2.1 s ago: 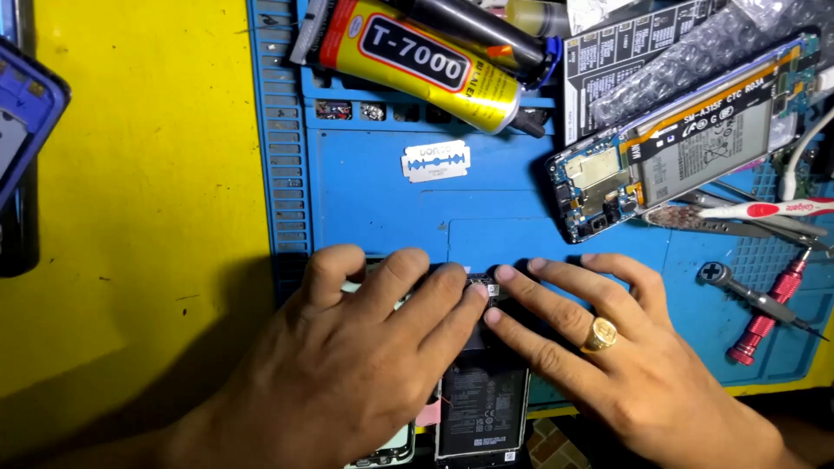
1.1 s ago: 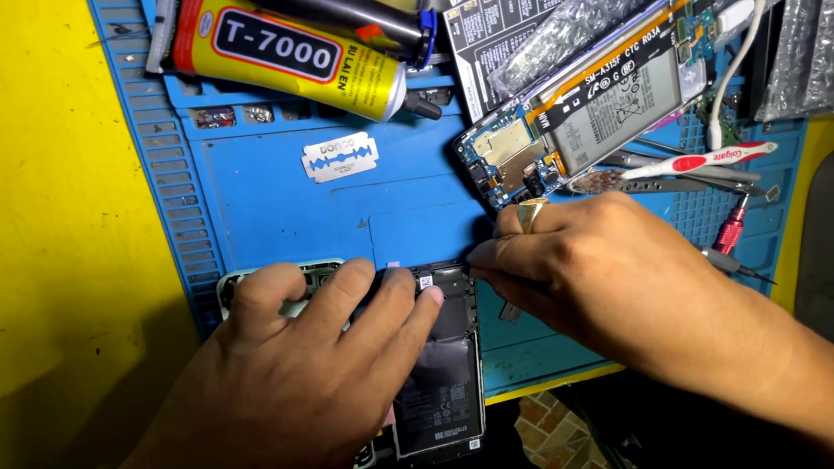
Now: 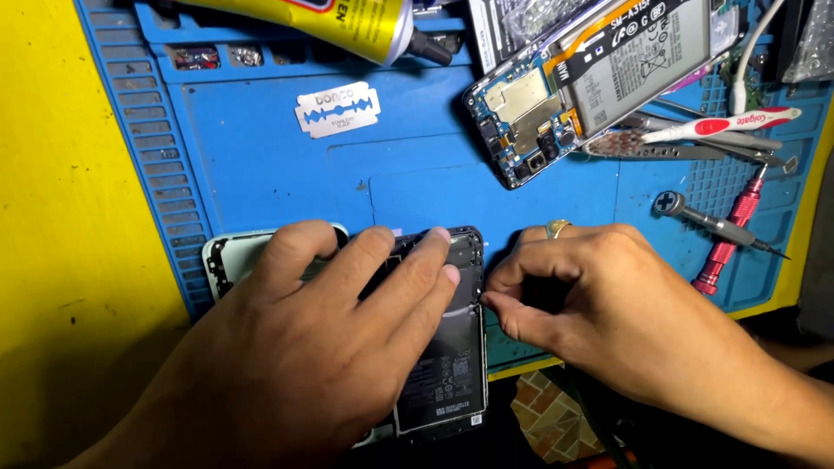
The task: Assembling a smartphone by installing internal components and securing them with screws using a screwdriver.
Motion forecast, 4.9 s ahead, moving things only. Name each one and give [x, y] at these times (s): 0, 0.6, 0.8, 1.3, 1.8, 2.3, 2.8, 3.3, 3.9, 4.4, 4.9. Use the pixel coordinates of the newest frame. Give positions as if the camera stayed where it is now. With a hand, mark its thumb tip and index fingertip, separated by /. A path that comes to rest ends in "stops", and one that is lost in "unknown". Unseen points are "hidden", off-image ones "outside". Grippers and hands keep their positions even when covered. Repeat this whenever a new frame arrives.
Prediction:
left hand: [418, 325]/[443, 275] [413, 340]/[440, 274] [424, 320]/[439, 274] [435, 316]/[431, 267] [436, 309]/[436, 260] [428, 308]/[433, 260] [386, 339]/[413, 249] [408, 338]/[429, 307] [383, 331]/[382, 339] [414, 292]/[390, 326] [424, 295]/[394, 326]
right hand: [493, 310]/[498, 316] [491, 246]/[494, 258] [493, 240]/[496, 264] [485, 232]/[496, 261] [506, 240]/[490, 261] [494, 242]/[501, 265] [493, 299]/[469, 272] [522, 333]/[478, 297] [490, 325]/[477, 299] [464, 324]/[475, 311] [467, 314]/[481, 309]

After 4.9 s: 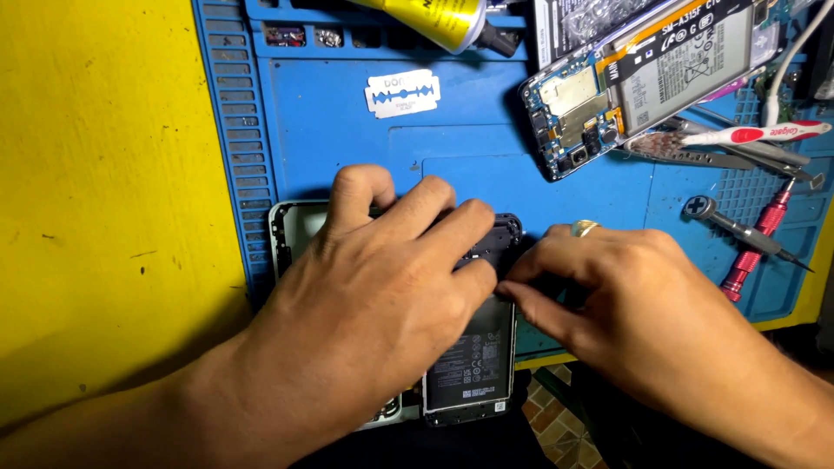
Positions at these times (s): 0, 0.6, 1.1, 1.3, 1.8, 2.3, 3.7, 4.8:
grey precision screwdriver: [743, 232] [753, 243] [704, 228] [686, 232] [699, 260] [708, 234] [643, 247] [654, 258]
left hand: [472, 271]/[441, 299] [390, 194]/[387, 196] [311, 286]/[308, 334] [327, 286]/[334, 331] [505, 243]/[503, 224] [521, 210]/[523, 207] [474, 213]/[461, 215] [492, 252]/[461, 237]
right hand: [504, 298]/[517, 295] [711, 235]/[734, 202] [752, 243]/[709, 202] [708, 229]/[764, 190] [662, 264]/outside [658, 253]/outside [663, 236]/[720, 230] [652, 250]/[729, 241]

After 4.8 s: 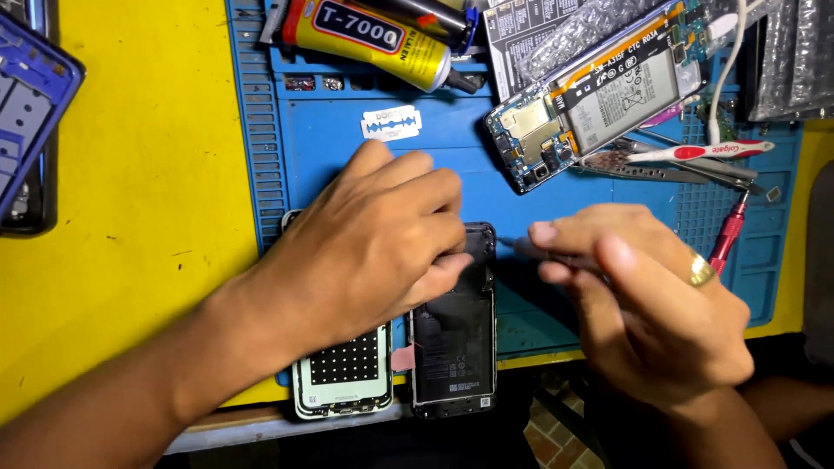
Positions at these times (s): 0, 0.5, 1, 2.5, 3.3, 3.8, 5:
grey precision screwdriver: [568, 259] [591, 281] [553, 297] [581, 320] [553, 350] [548, 336] [535, 354]
left hand: [462, 265]/[433, 251] [490, 251]/[482, 249] [472, 259]/[481, 258] [480, 284]/[474, 271] [468, 298]/[467, 302] [333, 285]/[332, 330] [453, 305]/[443, 299]
right hand: [580, 257]/[612, 241] [589, 287]/[681, 286] [507, 310]/[552, 311] [578, 314]/[628, 336] [573, 393]/[564, 382] [579, 347]/[584, 343] [534, 352]/[573, 367]

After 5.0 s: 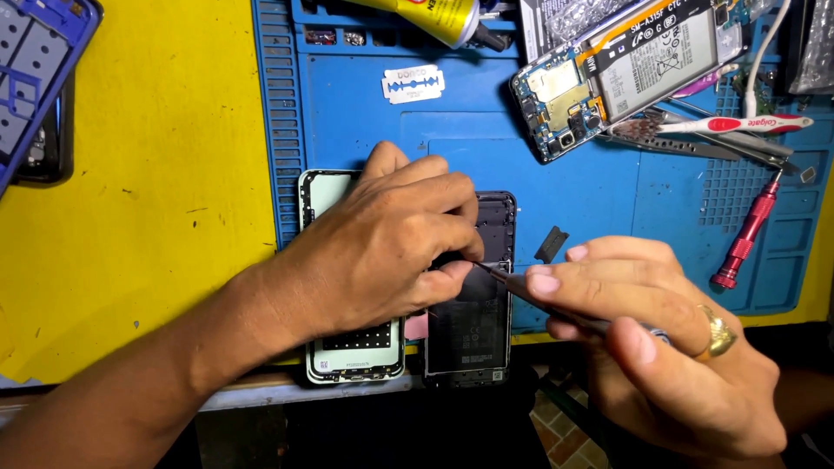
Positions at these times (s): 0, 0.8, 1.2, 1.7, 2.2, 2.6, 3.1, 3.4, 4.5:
grey precision screwdriver: [568, 310] [545, 302] [541, 282] [557, 274] [585, 238] [566, 248] [570, 239] [559, 248] [564, 228]
left hand: [474, 271]/[464, 264] [387, 268]/[352, 292] [391, 265]/[370, 310] [471, 253]/[450, 230] [492, 223]/[490, 222] [472, 213]/[486, 212] [365, 280]/[361, 311] [362, 271]/[363, 317] [480, 230]/[473, 214]
right hand: [562, 313]/[616, 316] [525, 337]/[558, 320] [582, 292]/[579, 280] [549, 273]/[583, 256] [615, 246]/[682, 216] [533, 281]/[572, 263] [551, 261]/[597, 228] [564, 254]/[579, 235] [550, 230]/[581, 211]

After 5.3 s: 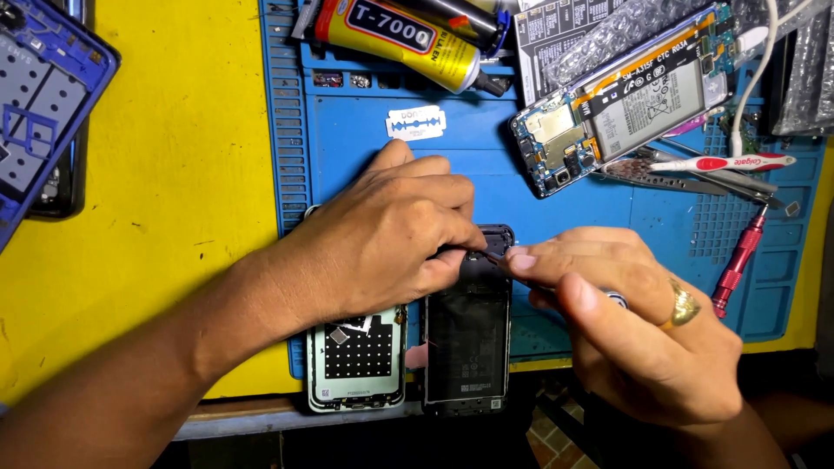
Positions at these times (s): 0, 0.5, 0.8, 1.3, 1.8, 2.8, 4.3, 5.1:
grey precision screwdriver: [547, 280] [553, 276] [547, 275] [548, 271] [594, 210] [565, 257] [540, 252] [541, 252]
left hand: [462, 258]/[479, 254] [364, 292]/[365, 315] [364, 292]/[373, 330] [360, 265]/[369, 300] [345, 269]/[352, 316] [465, 235]/[460, 237] [459, 245]/[469, 244] [372, 288]/[365, 324]
right hand: [569, 293]/[567, 280] [583, 285]/[585, 259] [561, 283]/[572, 265] [561, 253]/[562, 258] [603, 198]/[644, 181] [577, 268]/[641, 255] [562, 259]/[566, 242] [559, 261]/[554, 221]

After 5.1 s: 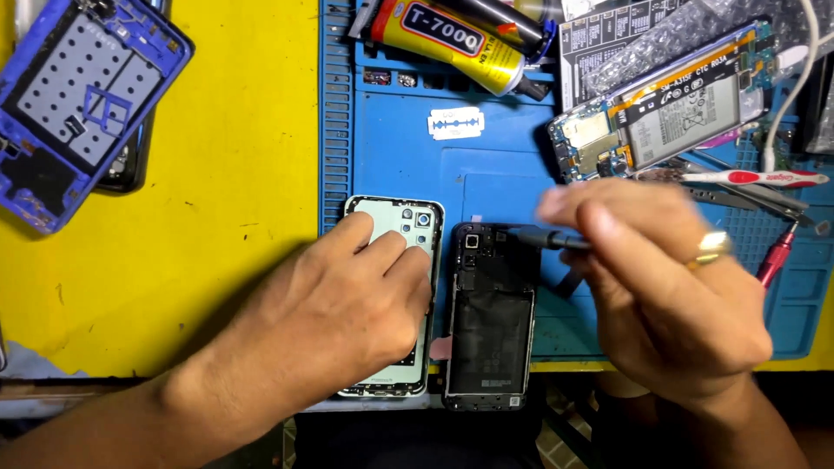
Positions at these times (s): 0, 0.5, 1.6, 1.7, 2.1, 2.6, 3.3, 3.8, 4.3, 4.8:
grey precision screwdriver: [571, 242] [555, 244] [562, 282] [560, 284] [540, 285] [548, 278] [533, 285] [541, 278] [672, 159] [669, 146]
left hand: [398, 274]/[388, 309] [468, 231]/[446, 223] [481, 244]/[471, 249] [481, 250]/[471, 251] [462, 255]/[469, 258] [392, 233]/[370, 255] [367, 303]/[361, 342] [392, 308]/[390, 315] [506, 46]/[485, 45] outside
right hand: [587, 252]/[586, 212] [557, 236]/[564, 227] [593, 296]/[637, 284] [568, 298]/[622, 285] [555, 317]/[556, 295] [580, 293]/[574, 258] [530, 286]/[546, 280] [541, 274]/[539, 257] [645, 175]/[703, 51] [699, 143]/[667, 85]

